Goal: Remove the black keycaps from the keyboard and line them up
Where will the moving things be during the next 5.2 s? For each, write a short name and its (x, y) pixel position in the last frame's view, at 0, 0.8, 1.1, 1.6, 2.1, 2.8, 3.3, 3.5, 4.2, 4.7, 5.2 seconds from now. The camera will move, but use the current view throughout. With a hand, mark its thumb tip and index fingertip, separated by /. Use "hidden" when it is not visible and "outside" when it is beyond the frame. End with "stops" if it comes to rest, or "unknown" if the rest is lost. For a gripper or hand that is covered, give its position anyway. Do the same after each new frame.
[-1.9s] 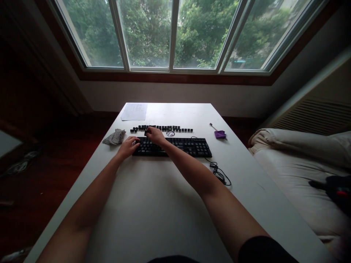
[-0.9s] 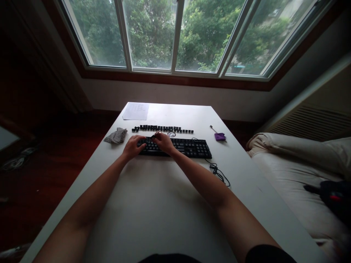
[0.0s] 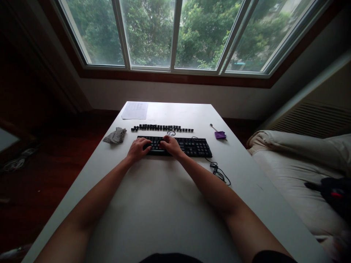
keycap puller: (162, 141) (167, 142) (166, 141) (166, 142) (166, 142) (154, 136) (149, 132) (147, 136) (150, 137) stops
black keycap: (150, 144) (140, 133) (139, 131) (138, 131) stops
left hand: (151, 147)/(152, 143) (140, 135)/(142, 132) (139, 131)/(141, 130) (140, 131)/(141, 130) (140, 131)/(140, 128) (144, 140)/(143, 138) (144, 142)/(144, 140) (143, 142)/(144, 140) (147, 144)/(149, 140) stops
right hand: (161, 143)/(162, 141) (165, 144)/(167, 143) (166, 144)/(167, 143) (165, 144)/(167, 143) (165, 144)/(167, 143) (155, 137)/(154, 137) (150, 134)/(149, 134) (148, 137)/(147, 137) (152, 139)/(150, 138) (154, 137)/(153, 137) (154, 138)/(154, 138)

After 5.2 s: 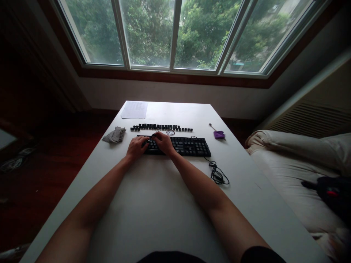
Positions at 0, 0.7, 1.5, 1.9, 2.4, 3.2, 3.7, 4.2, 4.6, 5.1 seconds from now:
keycap puller: (152, 137) (152, 138) (162, 134) (161, 134) (161, 134) (162, 134) (162, 134) (162, 134) (162, 134) (158, 131)
black keycap: (149, 142) (149, 142) (149, 144) (147, 144) (145, 144) (140, 130) stops
left hand: (148, 144)/(150, 139) (149, 144)/(150, 143) (149, 146)/(151, 143) (147, 146)/(148, 143) (144, 146)/(146, 143) (140, 131)/(141, 129) (141, 131)/(141, 129) (141, 130)/(142, 128) (141, 130)/(142, 128) (145, 138)/(145, 136)
right hand: (153, 138)/(153, 138) (152, 140)/(153, 141) (162, 134)/(162, 136) (162, 134)/(163, 136) (162, 135)/(163, 136) (163, 134)/(163, 136) (162, 135)/(163, 136) (162, 135)/(162, 136) (162, 135)/(162, 136) (158, 133)/(157, 130)

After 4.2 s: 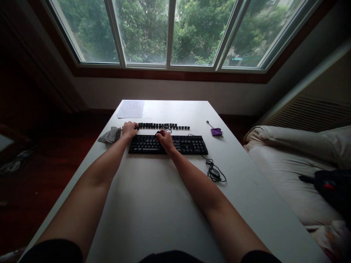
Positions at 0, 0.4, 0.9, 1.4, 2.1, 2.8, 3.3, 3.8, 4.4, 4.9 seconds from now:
keycap puller: (157, 133) (157, 133) (153, 130) (149, 132) (147, 132) (151, 136) (154, 136) (154, 138) (163, 133) (163, 134)
black keycap: hidden hidden hidden hidden hidden (148, 142) (149, 141) (149, 141) (149, 142) (140, 135)
left hand: (138, 130)/(138, 127) (137, 130)/(138, 128) (141, 138)/(141, 135) (142, 139)/(144, 138) (141, 139)/(145, 138) (141, 139)/(145, 139) (143, 140)/(145, 137) (148, 144)/(151, 141) (149, 145)/(151, 141) (140, 136)/(142, 133)
right hand: (158, 134)/(158, 135) (157, 134)/(157, 135) (154, 133)/(152, 129) (150, 134)/(148, 131) (148, 133)/(147, 131) (152, 138)/(151, 137) (155, 138)/(155, 137) (155, 141)/(156, 140) (164, 134)/(165, 133) (164, 135)/(166, 133)

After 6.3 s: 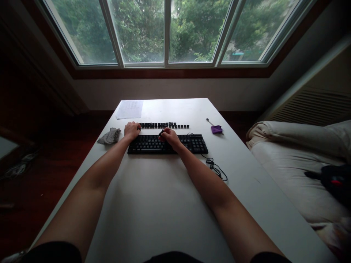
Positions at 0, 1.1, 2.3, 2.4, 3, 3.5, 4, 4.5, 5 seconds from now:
keycap puller: (161, 134) (152, 131) (152, 134) (154, 134) (154, 139) (156, 139) (162, 134) stops
black keycap: hidden hidden (148, 141) (148, 141) (148, 143) (149, 144) (149, 144) (147, 144) (141, 139)
left hand: (139, 130)/(140, 129) (143, 143)/(145, 140) (143, 143)/(145, 140) (143, 143)/(145, 140) (148, 145)/(149, 142) (150, 147)/(150, 143) (148, 147)/(151, 143) (146, 146)/(148, 143) (141, 139)/(142, 137)
right hand: (162, 134)/(163, 133) (154, 132)/(153, 132) (153, 137)/(153, 136) (154, 136)/(154, 136) (154, 140)/(154, 139) (155, 141)/(156, 140) (162, 136)/(163, 135) stops

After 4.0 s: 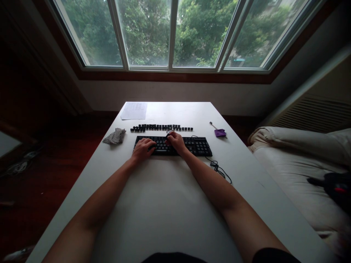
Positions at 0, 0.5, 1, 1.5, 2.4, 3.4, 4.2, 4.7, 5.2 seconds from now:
keycap puller: (167, 136) (167, 136) (167, 136) (168, 136) (168, 136) (166, 136) (161, 134) (156, 135) (162, 138)
black keycap: (155, 145) (153, 145) (147, 139) (146, 130) stops
left hand: (154, 148)/(156, 144) (152, 147)/(154, 144) (147, 140)/(147, 138) (147, 132)/(148, 131) (147, 131)/(148, 129) (155, 147)/(155, 144) (157, 153)/(157, 144) stops
right hand: (168, 137)/(168, 137) (168, 137)/(168, 137) (169, 137)/(169, 137) (168, 137)/(169, 137) (168, 138)/(168, 138) (167, 135)/(167, 134) (163, 134)/(161, 132) (157, 135)/(156, 134) (163, 139)/(163, 139)

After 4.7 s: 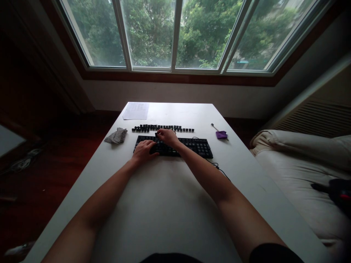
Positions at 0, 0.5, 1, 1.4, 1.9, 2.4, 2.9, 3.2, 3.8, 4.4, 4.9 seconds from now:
keycap puller: (157, 135) (163, 138) (166, 137) (162, 143) (160, 144) (166, 140) (169, 137) (169, 137) (168, 139) (166, 142) (166, 141)
black keycap: hidden (158, 144) (161, 142) (157, 146) (157, 146) (157, 147) (155, 147) (155, 147) (151, 142) (150, 132) (151, 130)
left hand: (158, 153)/(157, 144) (158, 153)/(157, 144) (157, 151)/(157, 143) (156, 149)/(158, 146) (155, 148)/(156, 145) (157, 149)/(158, 146) (154, 149)/(156, 147) (153, 149)/(155, 146) (150, 143)/(152, 140) (149, 134)/(151, 129) (151, 132)/(153, 130)
right hand: (158, 135)/(157, 135) (164, 140)/(164, 140) (168, 139)/(168, 137) (163, 145)/(163, 144) (162, 147)/(162, 146) (166, 142)/(167, 140) (170, 139)/(171, 138) (170, 139)/(171, 138) (168, 142)/(168, 141) (165, 145)/(165, 143) (165, 145)/(165, 144)

